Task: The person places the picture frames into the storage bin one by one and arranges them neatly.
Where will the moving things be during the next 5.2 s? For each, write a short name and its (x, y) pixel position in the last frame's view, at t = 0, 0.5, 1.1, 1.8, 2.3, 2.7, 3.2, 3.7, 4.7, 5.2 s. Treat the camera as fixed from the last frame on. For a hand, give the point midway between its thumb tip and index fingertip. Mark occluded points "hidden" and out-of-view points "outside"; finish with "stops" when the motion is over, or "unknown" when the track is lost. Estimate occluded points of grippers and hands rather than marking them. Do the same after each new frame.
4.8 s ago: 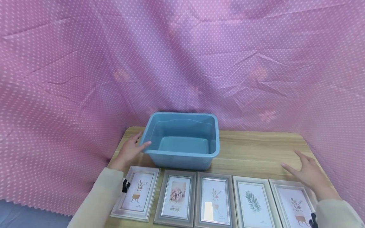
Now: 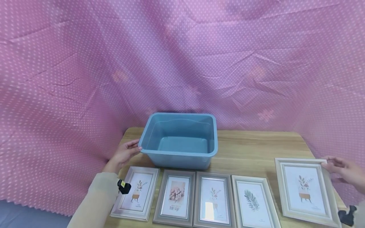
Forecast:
cream picture frame with potted plant print: (305, 190) (297, 163) (278, 138) (252, 114) (234, 104) (220, 105) (210, 111) (210, 120) (210, 128) (210, 131)
right hand: (319, 162) (318, 144) (298, 126) (273, 109) (251, 102) (233, 104) (219, 113) (214, 123) (211, 131) (210, 135)

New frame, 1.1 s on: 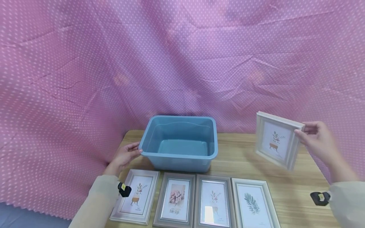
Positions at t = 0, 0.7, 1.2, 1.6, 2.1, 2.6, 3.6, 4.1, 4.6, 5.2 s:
cream picture frame with potted plant print: (277, 140) (251, 116) (234, 106) (220, 107) (210, 113) (210, 122) (210, 130) (210, 133) stops
right hand: (297, 128) (272, 111) (250, 104) (232, 106) (219, 115) (214, 124) (211, 133) (210, 137) (210, 140) (209, 145)

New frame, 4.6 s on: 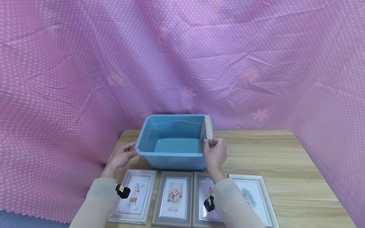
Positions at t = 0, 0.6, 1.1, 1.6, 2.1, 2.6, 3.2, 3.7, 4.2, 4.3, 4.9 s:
right hand: (206, 139) (206, 144) (206, 144) (208, 144) (222, 152) (238, 159) (252, 165) (258, 170) (260, 176) (259, 177) (258, 180)

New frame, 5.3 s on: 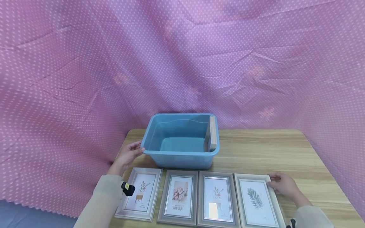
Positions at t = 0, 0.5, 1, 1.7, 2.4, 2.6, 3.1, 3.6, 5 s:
picture frame with green leaf print: (256, 200) (261, 195) (264, 191) (268, 188) (270, 169) (267, 160) (262, 133) (259, 106) (221, 87)
right hand: (265, 179) (267, 175) (270, 169) (273, 159) (279, 145) (278, 141) (277, 125) (271, 110) (230, 95)

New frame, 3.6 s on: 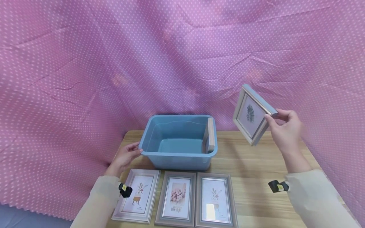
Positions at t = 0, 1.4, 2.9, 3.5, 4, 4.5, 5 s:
picture frame with green leaf print: (252, 114) (216, 94) (201, 125) (202, 131) (203, 132) stops
right hand: (268, 114) (227, 99) (202, 131) (201, 136) (200, 138) (200, 141) (202, 143)

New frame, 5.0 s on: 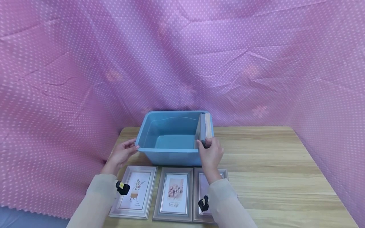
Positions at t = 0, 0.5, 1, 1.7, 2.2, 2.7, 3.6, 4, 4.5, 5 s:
right hand: (199, 140) (200, 140) (201, 140) (205, 144) (212, 152) (223, 162) (225, 170) (222, 171) stops

